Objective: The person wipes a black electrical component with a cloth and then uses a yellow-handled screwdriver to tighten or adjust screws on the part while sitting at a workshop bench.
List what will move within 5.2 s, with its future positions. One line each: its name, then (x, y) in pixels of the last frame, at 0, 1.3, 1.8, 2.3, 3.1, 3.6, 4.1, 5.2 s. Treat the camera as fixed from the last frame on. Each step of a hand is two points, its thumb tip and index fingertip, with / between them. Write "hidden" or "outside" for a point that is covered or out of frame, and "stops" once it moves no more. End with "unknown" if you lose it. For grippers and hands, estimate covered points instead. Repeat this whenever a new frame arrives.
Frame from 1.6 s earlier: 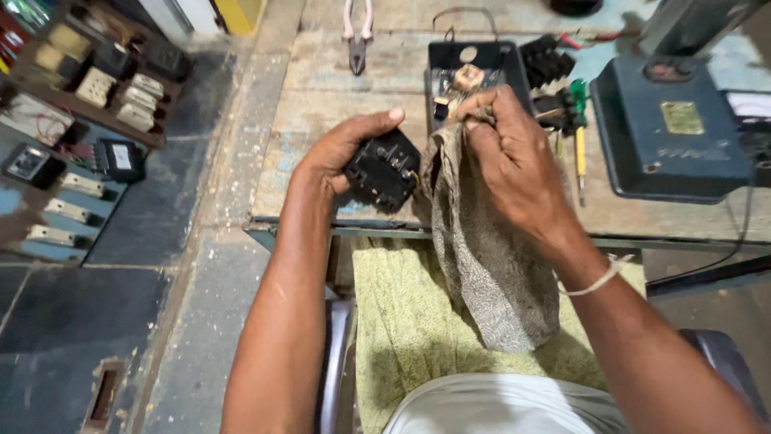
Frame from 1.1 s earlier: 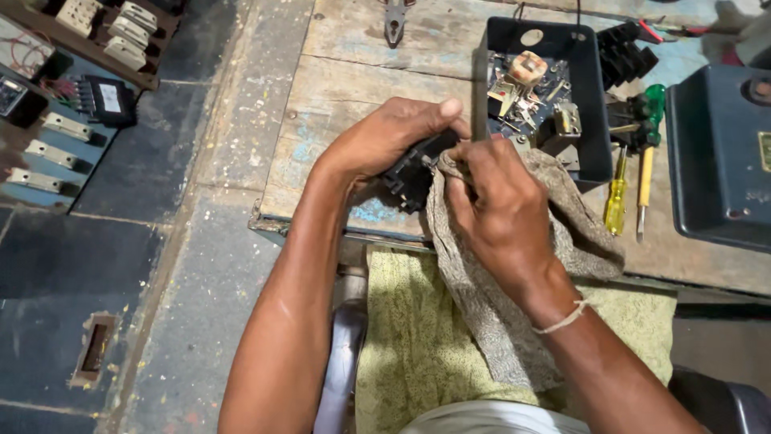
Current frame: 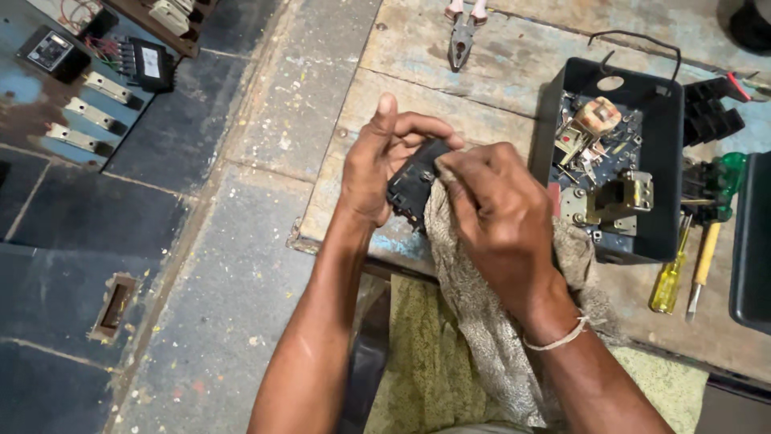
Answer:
black electrical component with yellow wire: (417, 184) (407, 201) (423, 211) (432, 225) (449, 232) (460, 237) (465, 247) (484, 241)
grey-beige cloth rag: (479, 289) (481, 299) (495, 308) (496, 322) (501, 364) (503, 349) (499, 339) (506, 341)
left hand: (380, 100)/(446, 132) (382, 115)/(455, 163) (411, 129)/(462, 173) (370, 177)/(442, 129) (438, 224)/(458, 143) (438, 238)/(456, 148) (452, 238)/(462, 149) (474, 239)/(483, 154)
right hand: (451, 176)/(447, 159) (452, 175)/(432, 178) (461, 173)/(453, 172) (479, 197)/(475, 183) (452, 245)/(453, 239) (462, 230)/(462, 221) (485, 209)/(484, 199) (504, 196)/(510, 199)

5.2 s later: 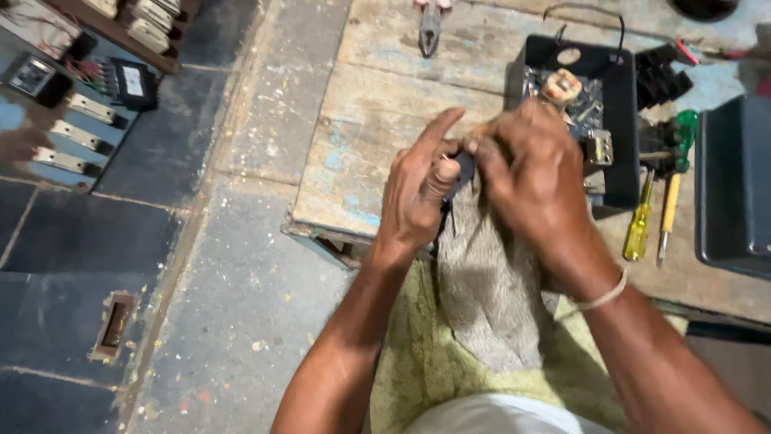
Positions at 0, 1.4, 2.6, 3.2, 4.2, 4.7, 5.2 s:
black electrical component with yellow wire: (459, 178) (450, 179) (436, 176) (416, 186) (434, 157) (424, 159) (421, 167)
grey-beige cloth rag: (488, 275) (482, 298) (485, 271) (478, 282) (480, 274) (474, 273) (472, 283)
left hand: (445, 165)/(455, 105) (431, 157)/(443, 94) (393, 146)/(435, 104) (366, 126)/(392, 143) (436, 117)/(422, 158) (424, 114)/(418, 147) (412, 113)/(413, 132)
right hand: (476, 142)/(482, 145) (451, 189)/(451, 186) (488, 133)/(489, 139) (457, 181)/(451, 157) (448, 172)/(444, 165) (450, 190)/(436, 162) (439, 188)/(432, 190)

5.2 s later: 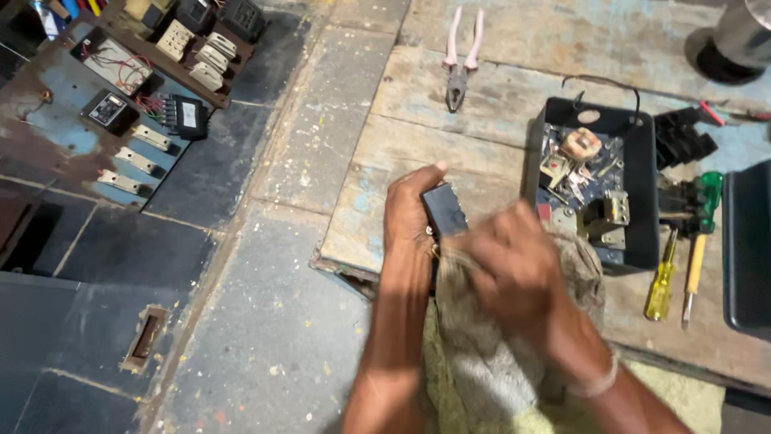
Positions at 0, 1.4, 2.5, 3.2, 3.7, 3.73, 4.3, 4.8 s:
black electrical component with yellow wire: (445, 213) (454, 221) (463, 186) (508, 203) (507, 202) (506, 198) (511, 195) (533, 182)
grey-beige cloth rag: (488, 328) (498, 328) (592, 253) (555, 295) (562, 296) (562, 292) (688, 224) (589, 269)
left hand: (438, 165)/(438, 182) (446, 158)/(450, 184) (404, 156)/(429, 142) (486, 162)/(510, 166) (488, 160)/(495, 180) (486, 161)/(493, 181) (477, 155)/(482, 170) (516, 169)/(508, 143)
right hand: (459, 235)/(453, 236) (492, 243)/(493, 229) (646, 178)/(673, 150) (561, 182)/(583, 172) (540, 199)/(576, 175) (538, 198)/(573, 180) (766, 139)/(727, 136) (585, 218)/(611, 172)

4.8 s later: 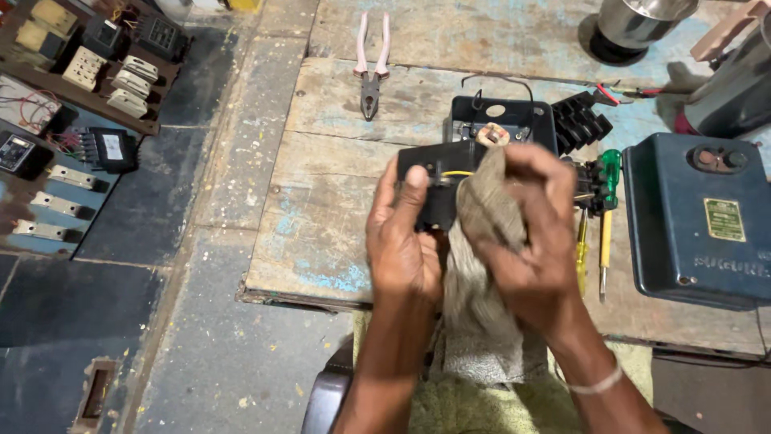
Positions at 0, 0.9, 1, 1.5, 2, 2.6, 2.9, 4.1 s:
black electrical component with yellow wire: (436, 184) (440, 199) (435, 194) (452, 197) (438, 212) (442, 215) (446, 207) (513, 290)
grey-beige cloth rag: (484, 265) (488, 278) (487, 265) (532, 257) (492, 262) (487, 259) (527, 234) (521, 355)
left hand: (415, 175)/(410, 149) (424, 181)/(425, 158) (422, 181)/(424, 159) (420, 175)/(435, 157) (426, 181)/(439, 163) (439, 185)/(453, 168) (419, 177)/(434, 170) (505, 276)/(493, 240)
right hand: (476, 216)/(488, 171) (471, 210)/(489, 166) (470, 196)/(486, 157) (591, 151)/(595, 140) (478, 185)/(483, 143) (471, 180)/(480, 146) (611, 90)/(606, 82) (611, 206)/(574, 199)

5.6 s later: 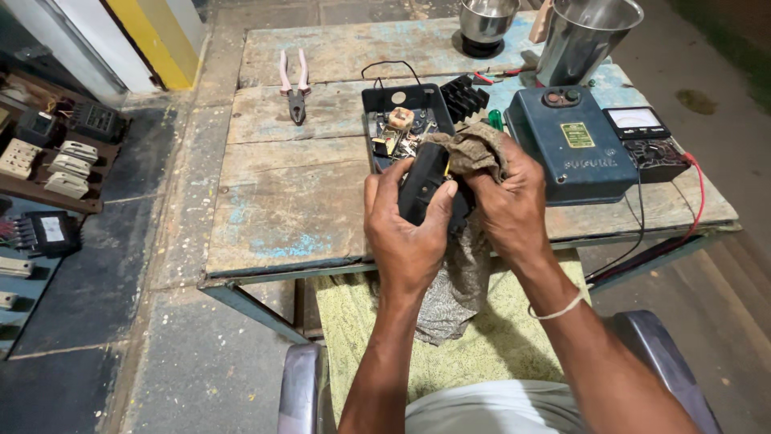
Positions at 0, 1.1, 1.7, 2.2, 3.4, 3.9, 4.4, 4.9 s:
black electrical component with yellow wire: (431, 187) (411, 187) (402, 194) (393, 193) (380, 193) (385, 198) (395, 198) (398, 196)
grey-beige cloth rag: (463, 247) (468, 224) (440, 259) (439, 264) (455, 237) (436, 211) (451, 218) (442, 226)
left hand: (455, 185)/(416, 160) (395, 187)/(383, 179) (402, 189)/(378, 181) (389, 188)/(369, 176) (361, 183)/(366, 168) (376, 187)/(363, 179) (374, 189)/(375, 180) (391, 201)/(378, 167)
right hand: (467, 165)/(463, 135) (503, 126)/(492, 128) (440, 179)/(434, 157) (431, 198)/(424, 171) (460, 202)/(459, 190) (427, 178)/(429, 164) (467, 159)/(459, 153) (453, 173)/(439, 159)

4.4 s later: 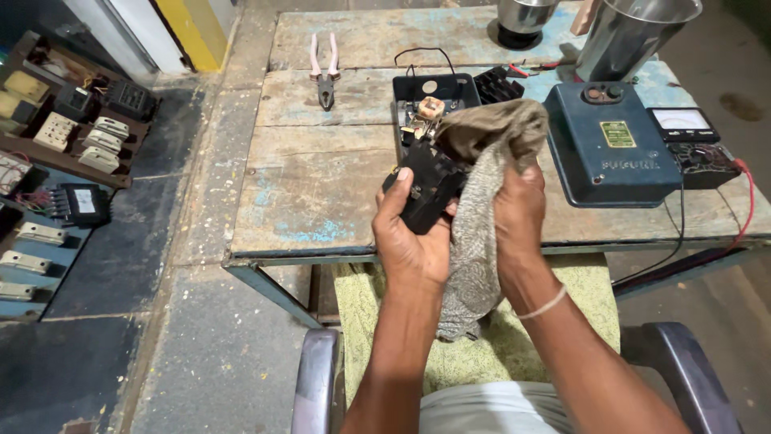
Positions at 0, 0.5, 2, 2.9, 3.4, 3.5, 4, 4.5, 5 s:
black electrical component with yellow wire: (425, 187) (430, 185) (407, 171) (410, 171) (400, 174) (403, 174) (404, 176) (404, 176) (410, 180)
grey-beige cloth rag: (479, 211) (472, 219) (459, 266) (458, 281) (465, 264) (464, 264) (462, 267) (459, 266) (474, 250)
left hand: (405, 176)/(406, 168) (423, 190)/(410, 154) (426, 193)/(372, 155) (423, 188)/(363, 162) (424, 193)/(362, 166) (427, 194)/(367, 166) (427, 193)/(367, 168) (424, 193)/(367, 165) (421, 203)/(371, 167)
right hand: (501, 151)/(493, 145) (487, 164)/(472, 149) (452, 171)/(465, 165) (441, 204)/(450, 194) (458, 162)/(461, 164) (461, 162)/(467, 160) (465, 168)/(465, 165) (458, 162)/(455, 163) (500, 127)/(501, 131)

